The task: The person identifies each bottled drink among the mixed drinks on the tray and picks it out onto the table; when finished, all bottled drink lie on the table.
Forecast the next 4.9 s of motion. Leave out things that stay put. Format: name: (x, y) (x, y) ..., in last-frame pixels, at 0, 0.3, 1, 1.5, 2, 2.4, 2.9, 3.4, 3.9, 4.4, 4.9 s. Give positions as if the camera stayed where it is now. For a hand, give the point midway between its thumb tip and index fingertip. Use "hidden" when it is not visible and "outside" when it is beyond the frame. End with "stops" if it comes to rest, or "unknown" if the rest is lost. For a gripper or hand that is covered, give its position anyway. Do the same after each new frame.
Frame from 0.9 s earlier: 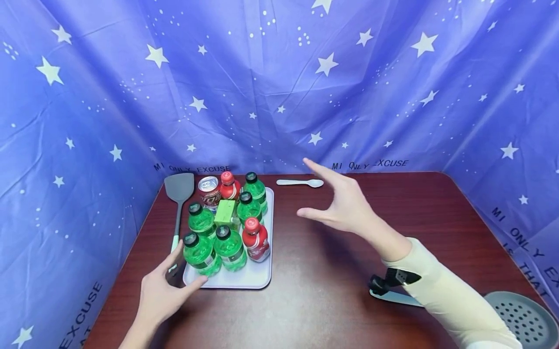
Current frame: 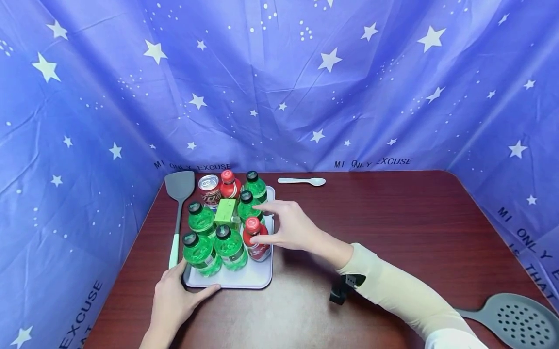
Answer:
small red cola bottle: (256, 239) (256, 239) (270, 222) (301, 192) (326, 181) (335, 179) stops
right hand: (255, 225) (252, 235) (266, 224) (301, 189) (327, 178) (336, 175) (339, 175) (340, 175) (340, 152) (291, 143) (259, 164)

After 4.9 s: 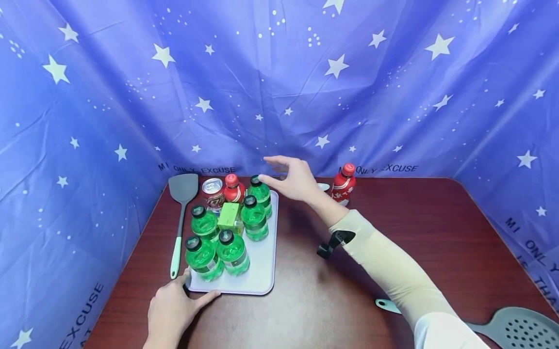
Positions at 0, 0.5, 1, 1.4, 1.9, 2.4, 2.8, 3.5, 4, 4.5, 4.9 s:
green soda bottle with black cap: (259, 195) (259, 195) (260, 195) (269, 184) (296, 177) (324, 178) (346, 182) (380, 182) (386, 180) stops
right hand: (264, 168) (258, 182) (258, 184) (268, 170) (298, 161) (328, 161) (354, 163) (390, 164) (397, 164) (397, 166) (396, 168)

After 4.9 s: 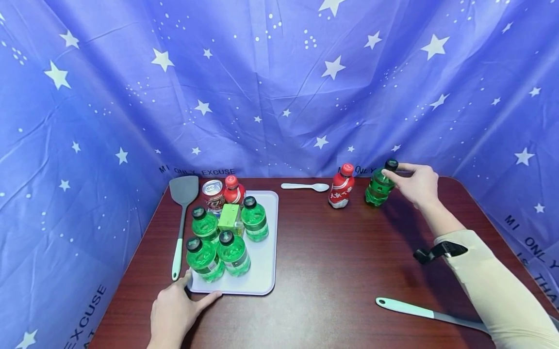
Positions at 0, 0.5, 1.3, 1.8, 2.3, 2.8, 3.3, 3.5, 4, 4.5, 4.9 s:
right hand: (394, 167) (392, 170) (393, 169) (387, 142) (340, 137) (291, 162) (267, 182) (264, 189) (259, 201) (254, 211) (252, 216)

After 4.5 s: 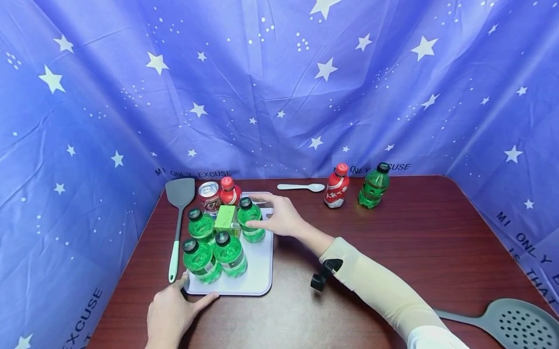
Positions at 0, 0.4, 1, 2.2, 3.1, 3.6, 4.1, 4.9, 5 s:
green soda bottle with black cap: (251, 220) (250, 220) (257, 214) (328, 194) (378, 202) (399, 198) (411, 189) stops
right hand: (250, 212) (248, 217) (255, 208) (331, 193) (386, 195) (409, 190) (424, 180) stops

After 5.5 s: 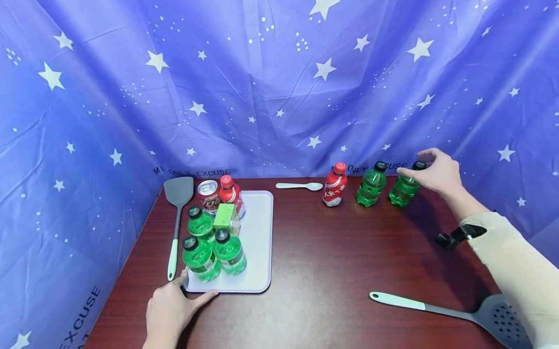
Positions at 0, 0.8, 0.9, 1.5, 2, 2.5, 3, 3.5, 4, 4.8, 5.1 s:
green soda bottle with black cap: (229, 251) (229, 251) (229, 251) (229, 251) (229, 251) (229, 251) (229, 252) (231, 252) (257, 229) (324, 198) (346, 196)
right hand: (415, 160) (357, 116) (346, 119) (281, 167) (249, 207) (234, 232) (227, 251) (229, 250) (256, 226) (327, 196) (352, 191)

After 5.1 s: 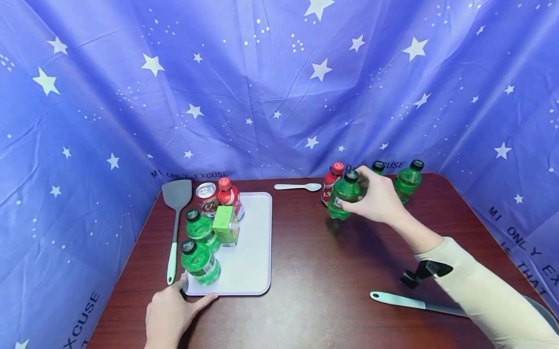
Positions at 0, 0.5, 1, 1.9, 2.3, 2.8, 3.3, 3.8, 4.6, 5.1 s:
green soda bottle with black cap: (344, 196) (377, 195) (408, 197) (436, 188) stops
left hand: (203, 291) (203, 289) (203, 290) (203, 289) (203, 288) (203, 288) (204, 289) (203, 288) (204, 284) (210, 281)
right hand: (350, 192) (384, 192) (417, 190) (450, 183) (456, 173) (456, 173) (455, 173) (453, 149) (388, 126) (322, 133)

